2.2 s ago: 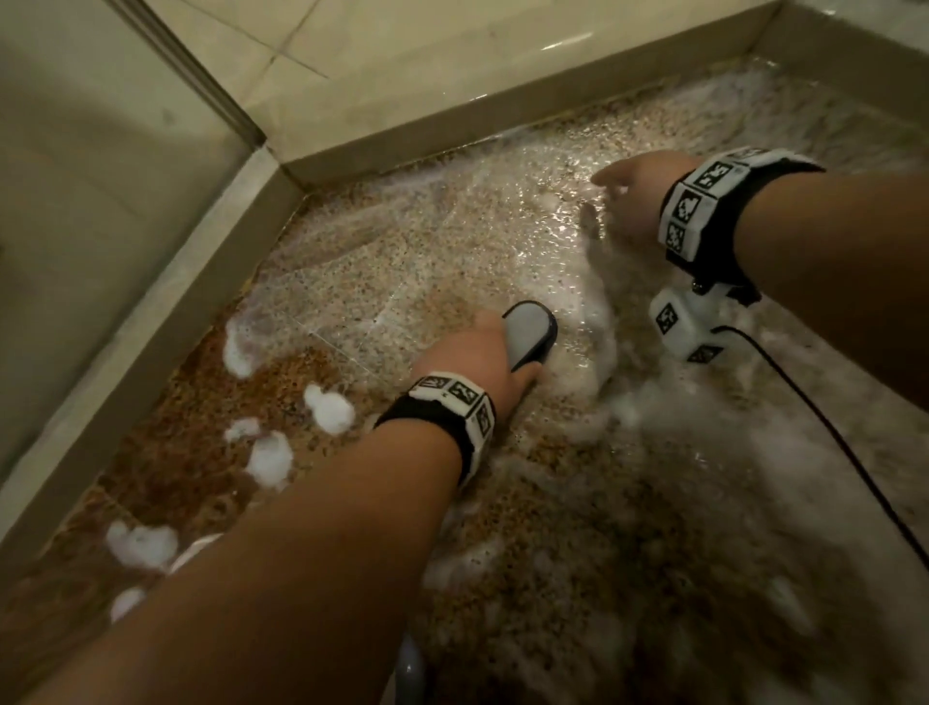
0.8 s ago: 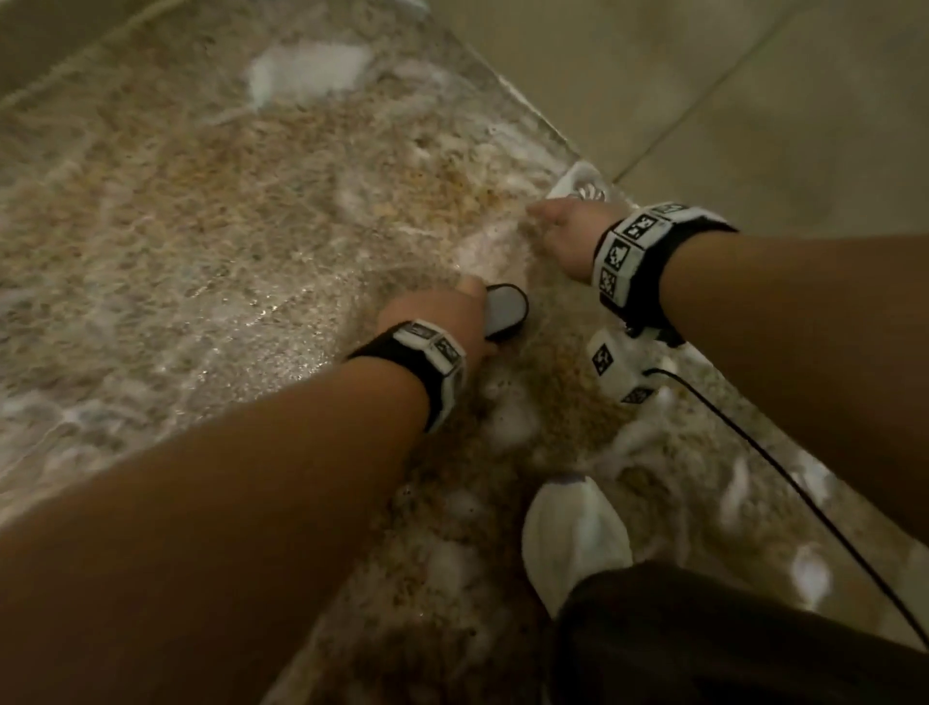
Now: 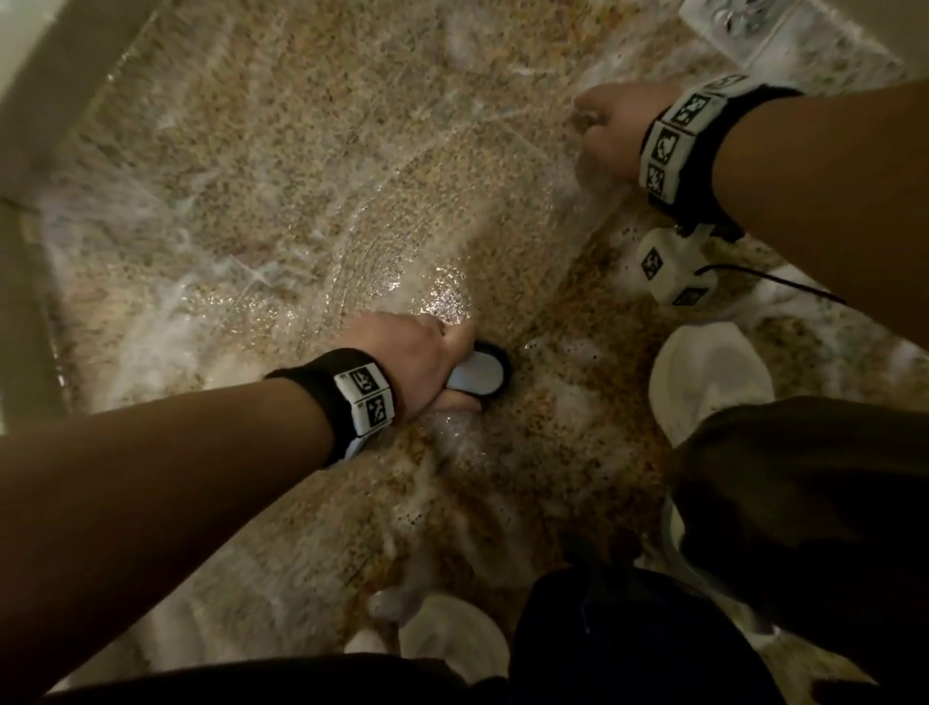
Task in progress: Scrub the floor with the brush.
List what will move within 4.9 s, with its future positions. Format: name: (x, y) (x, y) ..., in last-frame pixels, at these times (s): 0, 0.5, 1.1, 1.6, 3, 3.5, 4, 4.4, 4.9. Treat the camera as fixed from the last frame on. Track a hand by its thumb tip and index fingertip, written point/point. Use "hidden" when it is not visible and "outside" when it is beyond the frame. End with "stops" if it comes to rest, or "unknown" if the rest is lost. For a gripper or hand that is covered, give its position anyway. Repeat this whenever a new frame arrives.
grey and black scrub brush: (476, 372) (466, 390) (508, 394) (620, 213) (685, 111) (628, 246) (483, 213) (489, 189) (488, 184)
left hand: (482, 405)/(447, 338) (439, 395)/(425, 361) (489, 401)/(475, 363) (624, 249)/(583, 202) (685, 152)/(645, 87) (619, 276)/(587, 234) (494, 240)/(441, 221) (499, 220)/(456, 212) (507, 207)/(462, 199)
right hand: (587, 123)/(583, 94) (493, 187)/(498, 155) (549, 196)/(552, 147) (714, 202)/(740, 176) (791, 256)/(786, 196) unknown

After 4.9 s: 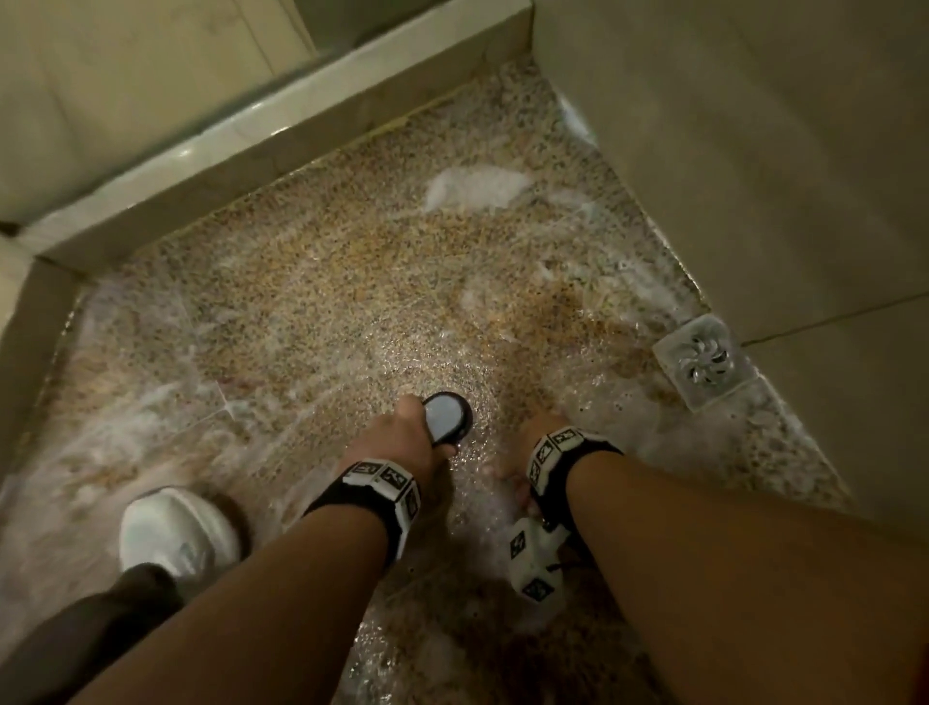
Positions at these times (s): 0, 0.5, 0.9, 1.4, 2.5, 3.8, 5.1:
grey and black scrub brush: (444, 419) (458, 416) (525, 422) (578, 449) (687, 402) (628, 221) (696, 303)
left hand: (451, 445)/(416, 423) (459, 436)/(446, 384) (511, 440)/(527, 390) (555, 461)/(572, 419) (666, 428)/(687, 363) (637, 255)/(606, 212) (659, 308)/(668, 273)

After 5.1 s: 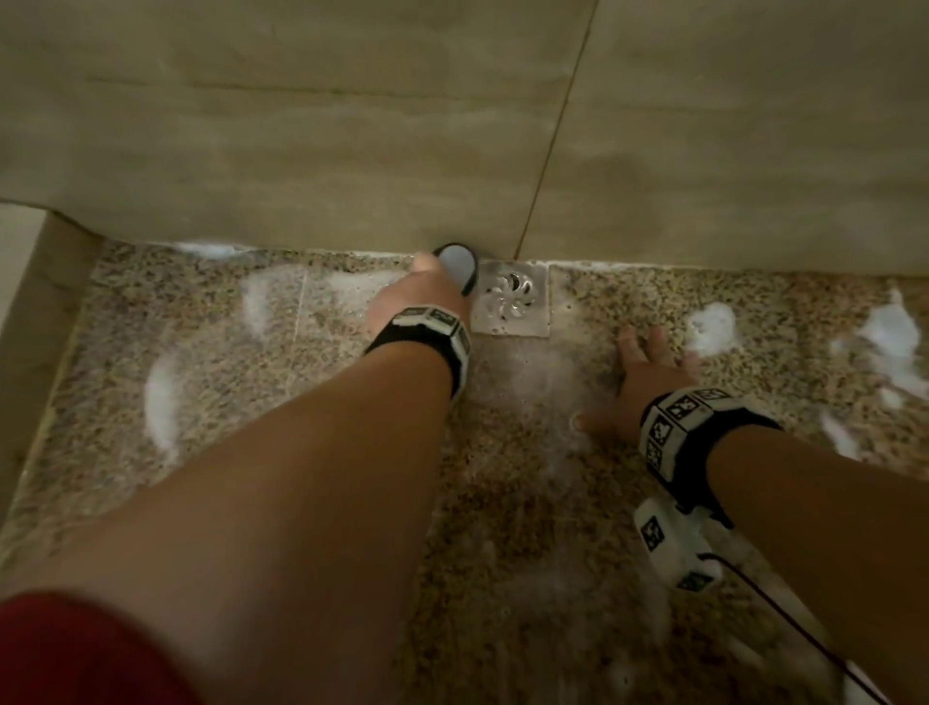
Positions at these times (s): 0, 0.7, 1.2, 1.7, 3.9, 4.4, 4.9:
grey and black scrub brush: (456, 269) (283, 261) (157, 248) (235, 253) (610, 362) (604, 363) (599, 363)
left hand: (440, 299)/(415, 271) (312, 281)/(254, 254) (200, 256)/(184, 269) (307, 280)/(289, 273) (603, 395)/(591, 365) unknown
right hand: (572, 417)/(626, 330) (568, 416)/(625, 330) (570, 418)/(625, 329) (569, 416)/(623, 327) (745, 527)/(823, 451) outside (792, 480)/(845, 383)

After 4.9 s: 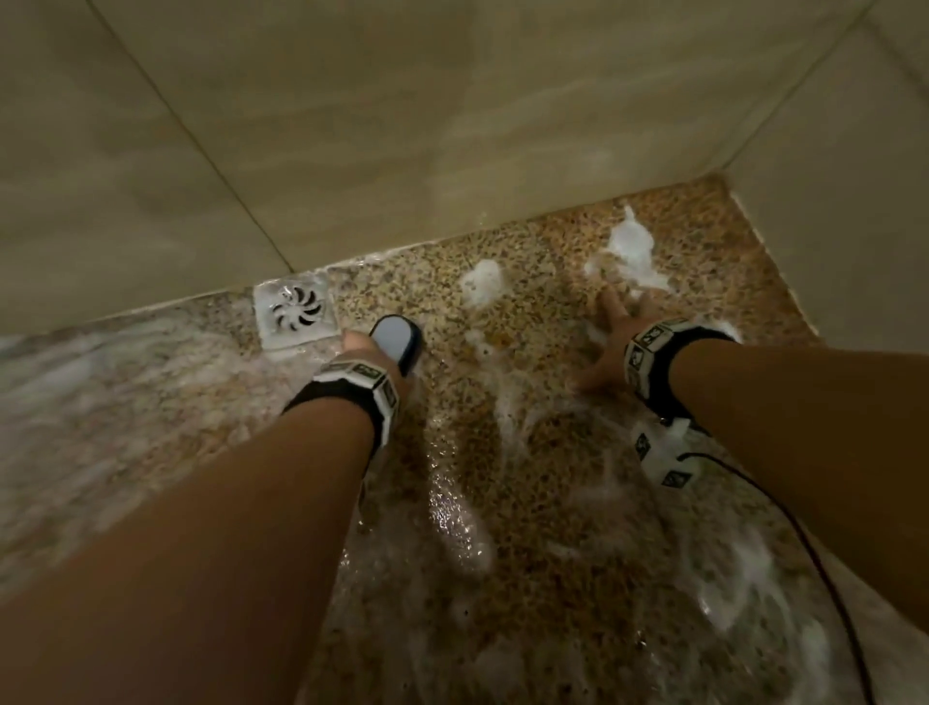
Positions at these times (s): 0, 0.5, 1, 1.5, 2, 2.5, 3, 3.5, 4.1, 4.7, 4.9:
grey and black scrub brush: (395, 343) (385, 345) (346, 328) (502, 290) (554, 305) (439, 254) (492, 280) (336, 277) (329, 277) (504, 260) (420, 248)
left hand: (405, 369)/(355, 346) (406, 376)/(353, 353) (368, 368)/(305, 352) (516, 318)/(463, 284) (550, 326)/(530, 281) (467, 274)/(462, 269) (512, 298)/(498, 275) (373, 287)/(340, 280) (354, 285)/(329, 282) (518, 278)/(479, 259) (440, 268)/(401, 263)
right hand: (570, 391)/(602, 296) (596, 394)/(605, 304) (575, 385)/(589, 311) (605, 394)/(601, 307) (578, 396)/(603, 287) (589, 376)/(604, 302) (584, 382)/(603, 300) (566, 385)/(600, 294) (562, 385)/(603, 287) (569, 379)/(603, 292) (562, 381)/(606, 285)

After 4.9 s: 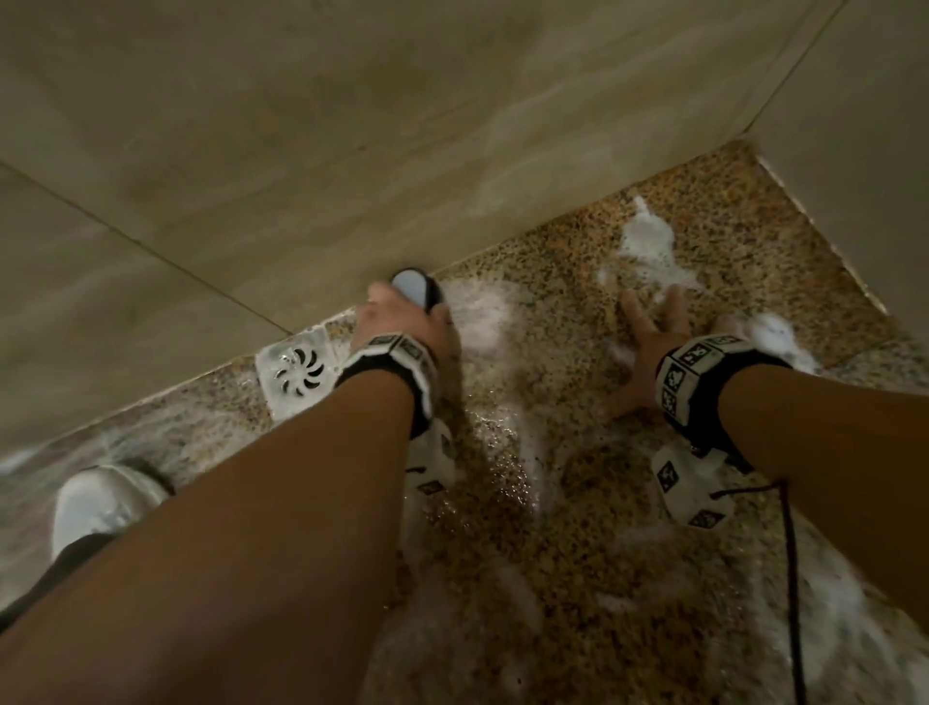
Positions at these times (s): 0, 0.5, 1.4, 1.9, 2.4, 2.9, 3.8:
grey and black scrub brush: (414, 291) (426, 302) (476, 304) (372, 314) (505, 366) (512, 414) (462, 431)
left hand: (438, 309)/(396, 310) (455, 316)/(403, 312) (499, 323)/(444, 307) (396, 327)/(344, 327) (526, 390)/(478, 367) (534, 436)/(484, 407) (477, 457)/(429, 429)
right hand: (588, 416)/(624, 296) (584, 419)/(617, 297) (603, 417)/(617, 313) (594, 423)/(618, 301) (590, 424)/(600, 319) (588, 421)/(620, 288) (594, 424)/(619, 290)

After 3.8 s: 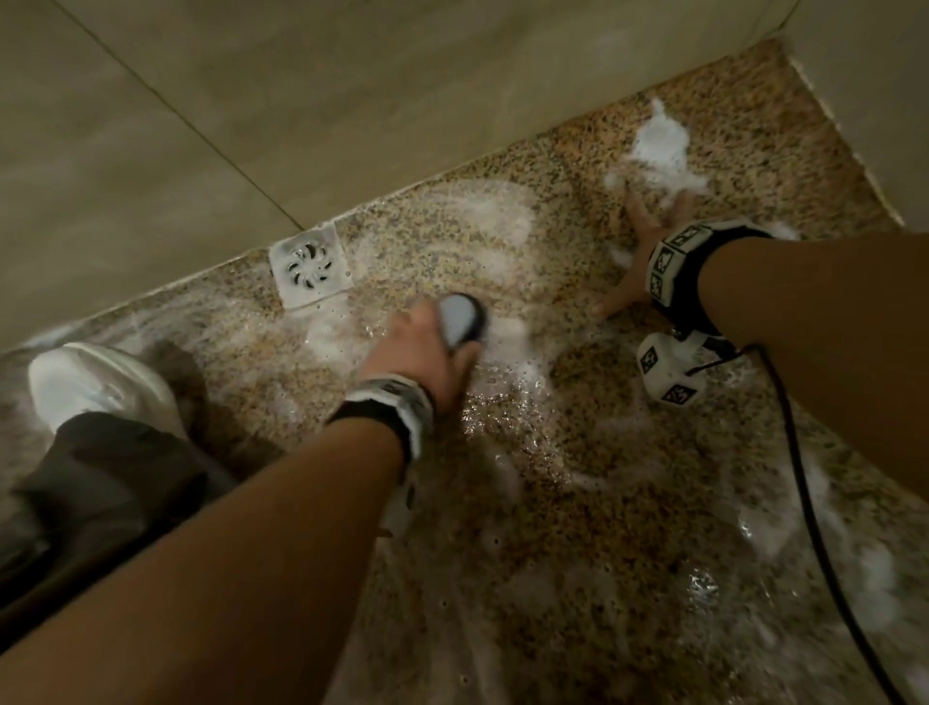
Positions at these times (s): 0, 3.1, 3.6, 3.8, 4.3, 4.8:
grey and black scrub brush: (459, 321) (492, 496) (516, 391) (465, 380) (446, 313) (359, 280)
left hand: (471, 344)/(428, 319) (474, 523)/(486, 466) (513, 427)/(506, 366) (478, 414)/(449, 361) (461, 337)/(420, 301) (384, 298)/(334, 278)

